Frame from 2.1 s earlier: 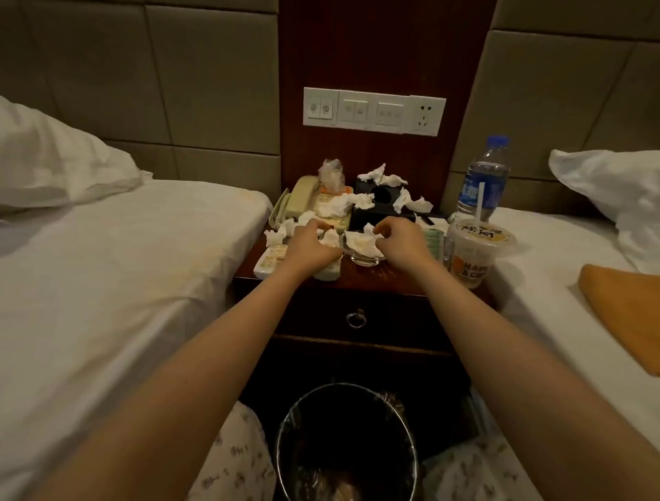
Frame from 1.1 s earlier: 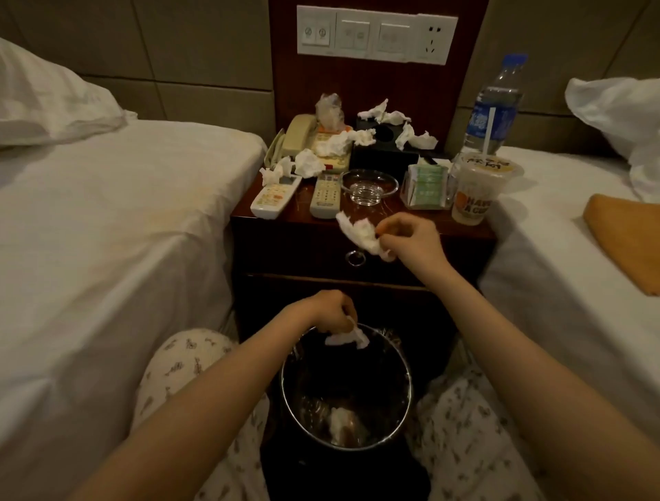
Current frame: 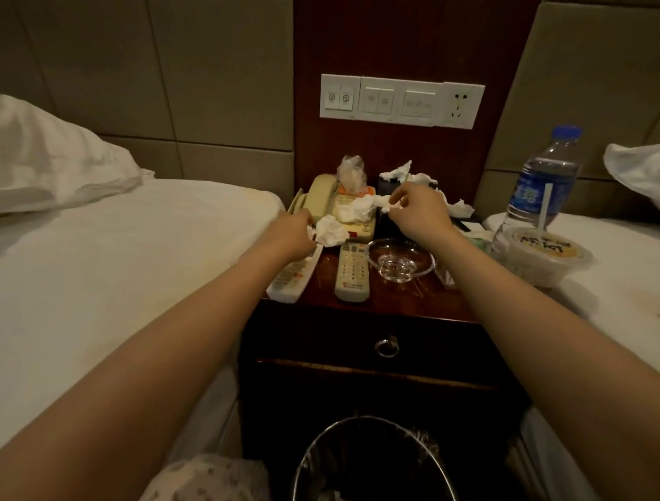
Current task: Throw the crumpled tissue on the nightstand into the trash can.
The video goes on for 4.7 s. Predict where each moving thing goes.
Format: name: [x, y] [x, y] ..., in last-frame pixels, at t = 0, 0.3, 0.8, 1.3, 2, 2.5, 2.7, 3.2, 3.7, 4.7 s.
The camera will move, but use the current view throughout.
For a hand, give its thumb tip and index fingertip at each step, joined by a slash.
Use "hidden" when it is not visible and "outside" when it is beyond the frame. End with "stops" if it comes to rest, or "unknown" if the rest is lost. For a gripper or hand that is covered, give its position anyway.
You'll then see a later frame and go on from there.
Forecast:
crumpled white tissue: [357, 210] [357, 210] [357, 210] [371, 204] [378, 235] [358, 410] [353, 453] [341, 481] hidden hidden
crumpled white tissue: [386, 204] [385, 201] [413, 177] hidden hidden hidden hidden hidden hidden hidden
crumpled white tissue: [458, 209] [458, 209] [458, 209] [433, 200] [416, 239] [404, 402] [408, 459] outside hidden hidden
left hand: [311, 244]/[309, 223] [310, 210]/[318, 206] [340, 225]/[331, 221] [371, 215]/[363, 217] [378, 232]/[376, 232] [374, 393]/[374, 401] [368, 433]/[352, 444] [367, 459]/[358, 454] [369, 411]/[370, 411] [354, 194]/[356, 190]
right hand: [392, 205]/[390, 200] [387, 204]/[393, 185] [426, 172]/[428, 166] [435, 205]/[440, 216] [412, 244]/[409, 241] [406, 394]/[400, 389] [413, 457]/[411, 447] [402, 469]/[395, 465] [403, 424]/[396, 432] [435, 202]/[422, 203]

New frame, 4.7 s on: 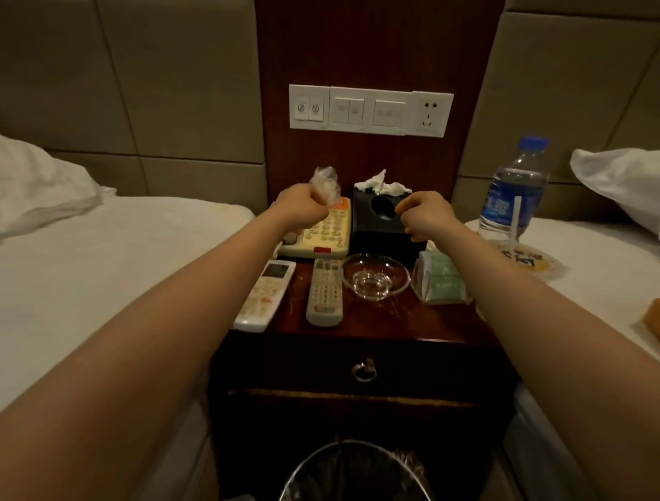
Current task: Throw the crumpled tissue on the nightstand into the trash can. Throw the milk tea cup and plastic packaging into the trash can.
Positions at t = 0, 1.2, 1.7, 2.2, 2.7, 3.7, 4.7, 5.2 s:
twisted white tissue: [383, 185] [374, 185] [366, 180] [388, 273] [422, 420] hidden hidden hidden
crumpled clear plastic packaging: [325, 185] [338, 174] [332, 175] [320, 269] [359, 427] outside hidden hidden
left hand: [324, 211]/[326, 206] [333, 183]/[341, 174] [324, 185]/[331, 173] [298, 269]/[313, 258] [324, 416]/[341, 427] [356, 454]/[356, 417] [476, 226]/[476, 216] [482, 222]/[472, 225]
right hand: [408, 216]/[395, 218] [386, 186]/[384, 185] [377, 179]/[370, 181] [397, 277]/[388, 279] [429, 406]/[419, 409] [388, 445]/[380, 424] [570, 223]/[556, 220] [501, 231]/[514, 218]

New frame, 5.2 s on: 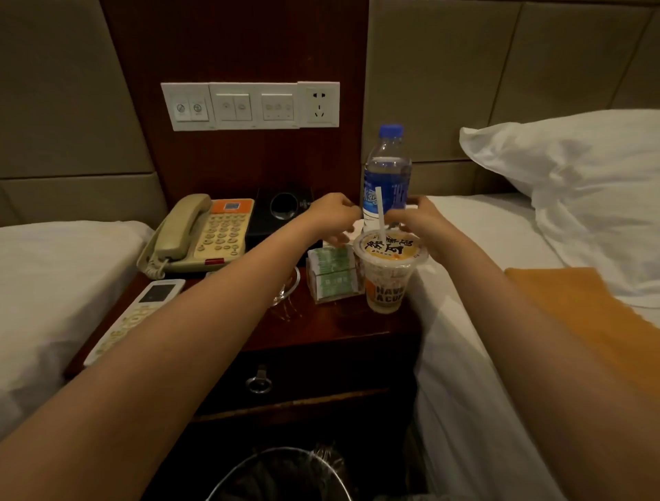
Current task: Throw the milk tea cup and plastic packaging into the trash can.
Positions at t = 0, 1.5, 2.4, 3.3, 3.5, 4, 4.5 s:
milk tea cup with straw: [389, 270] outside outside stops
water bottle with blue label: [386, 188] [386, 188] [386, 188] [406, 202] [404, 201] [403, 201] [379, 200]
left hand: [359, 213]/[356, 215] outside [322, 253]/[341, 244] [360, 241]/[352, 233] [358, 241]/[346, 238] [334, 199]/[337, 195] [323, 212]/[328, 199]
right hand: [380, 219]/[396, 203] outside [378, 239]/[406, 228] [384, 206]/[403, 194] [381, 205]/[402, 193] [380, 205]/[403, 193] [356, 217]/[385, 194]

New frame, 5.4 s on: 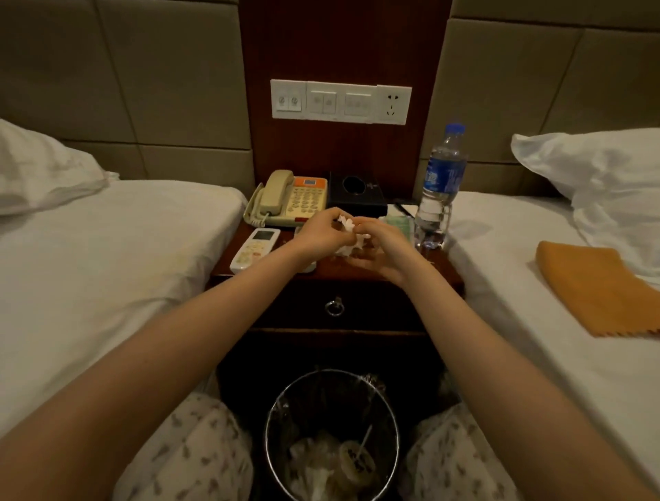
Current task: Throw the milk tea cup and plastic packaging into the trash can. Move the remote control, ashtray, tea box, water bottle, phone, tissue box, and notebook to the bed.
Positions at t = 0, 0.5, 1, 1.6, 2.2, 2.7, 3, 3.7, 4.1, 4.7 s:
small white tissue scrap: [349, 236] [344, 380] hidden hidden hidden hidden hidden hidden hidden hidden
white remote with screen: [255, 250] [255, 250] [255, 250] [255, 250] [258, 257] [247, 235] [189, 203] [164, 200] [164, 200] [154, 197]
gray TV remote: [305, 245] [305, 245] [305, 245] [305, 245] [299, 240] [280, 209] [232, 183] [181, 186] [181, 187] [169, 186]
left hand: [356, 237]/[357, 225] [343, 366]/[345, 340] [308, 339]/[317, 313] [242, 241]/[268, 224] [251, 243]/[284, 237] [215, 234]/[239, 230] [190, 197]/[207, 187] [157, 201]/[163, 184] [158, 204]/[166, 185] [204, 204]/[218, 171]
right hand: [349, 231]/[344, 222] [345, 361]/[334, 357] [338, 362]/[328, 353] [296, 254]/[312, 237] [288, 254]/[307, 232] [274, 221]/[296, 194] [236, 190]/[251, 178] [181, 189]/[189, 178] [187, 182]/[194, 169] [243, 187]/[245, 175]

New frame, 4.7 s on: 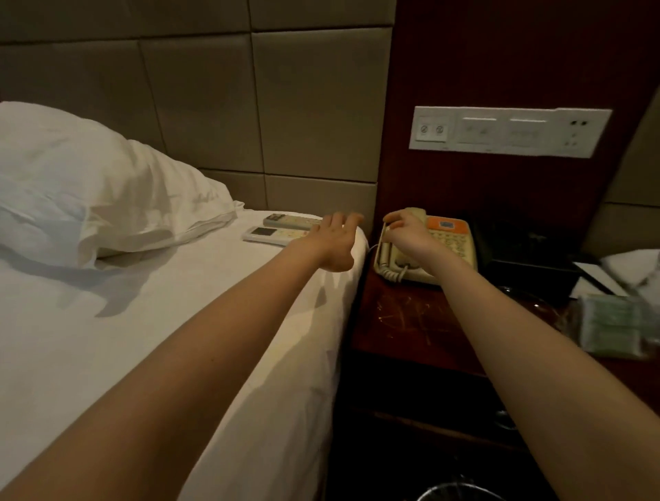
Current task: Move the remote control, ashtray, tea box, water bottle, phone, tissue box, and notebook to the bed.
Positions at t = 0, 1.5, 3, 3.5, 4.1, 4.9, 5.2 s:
clear glass ashtray: [526, 306] [532, 312] [231, 238] [237, 248] stops
clear box of green tea packets: [608, 325] [606, 319] [315, 248] [278, 245] [282, 248] stops
left hand: [342, 256]/[358, 216] [557, 336]/[510, 277] [264, 244]/[221, 207] [265, 258]/[229, 219] [302, 224]/[303, 185] [569, 274]/[560, 238] [623, 303]/[612, 269]
right hand: [384, 235]/[384, 220] [580, 321]/[657, 304] [306, 258]/[343, 218] [274, 257]/[303, 214] [322, 244]/[355, 198] [600, 281]/[603, 260] outside

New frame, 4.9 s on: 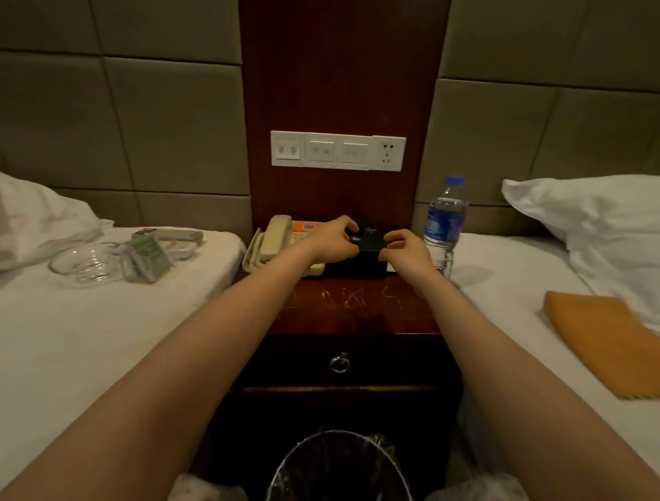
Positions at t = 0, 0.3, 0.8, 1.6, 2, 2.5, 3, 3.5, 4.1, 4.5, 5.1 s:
water bottle with blue label: [443, 228] [443, 228] [443, 233] [355, 207] [201, 230] outside outside outside outside outside hidden
left hand: [357, 248]/[356, 225] [392, 265]/[392, 244] [397, 274]/[393, 253] [360, 235]/[338, 213] [224, 245]/[206, 237] [22, 289]/outside outside outside [206, 254]/[203, 264] [248, 249]/[235, 258] [243, 265]/[239, 263]
right hand: [379, 252]/[383, 238] [423, 270]/[426, 264] [415, 254]/[446, 246] [335, 208]/[343, 213] [191, 216]/[196, 228] outside outside [28, 280]/[31, 279] [255, 236]/[248, 244] [313, 253]/[318, 255] [298, 243]/[317, 238]

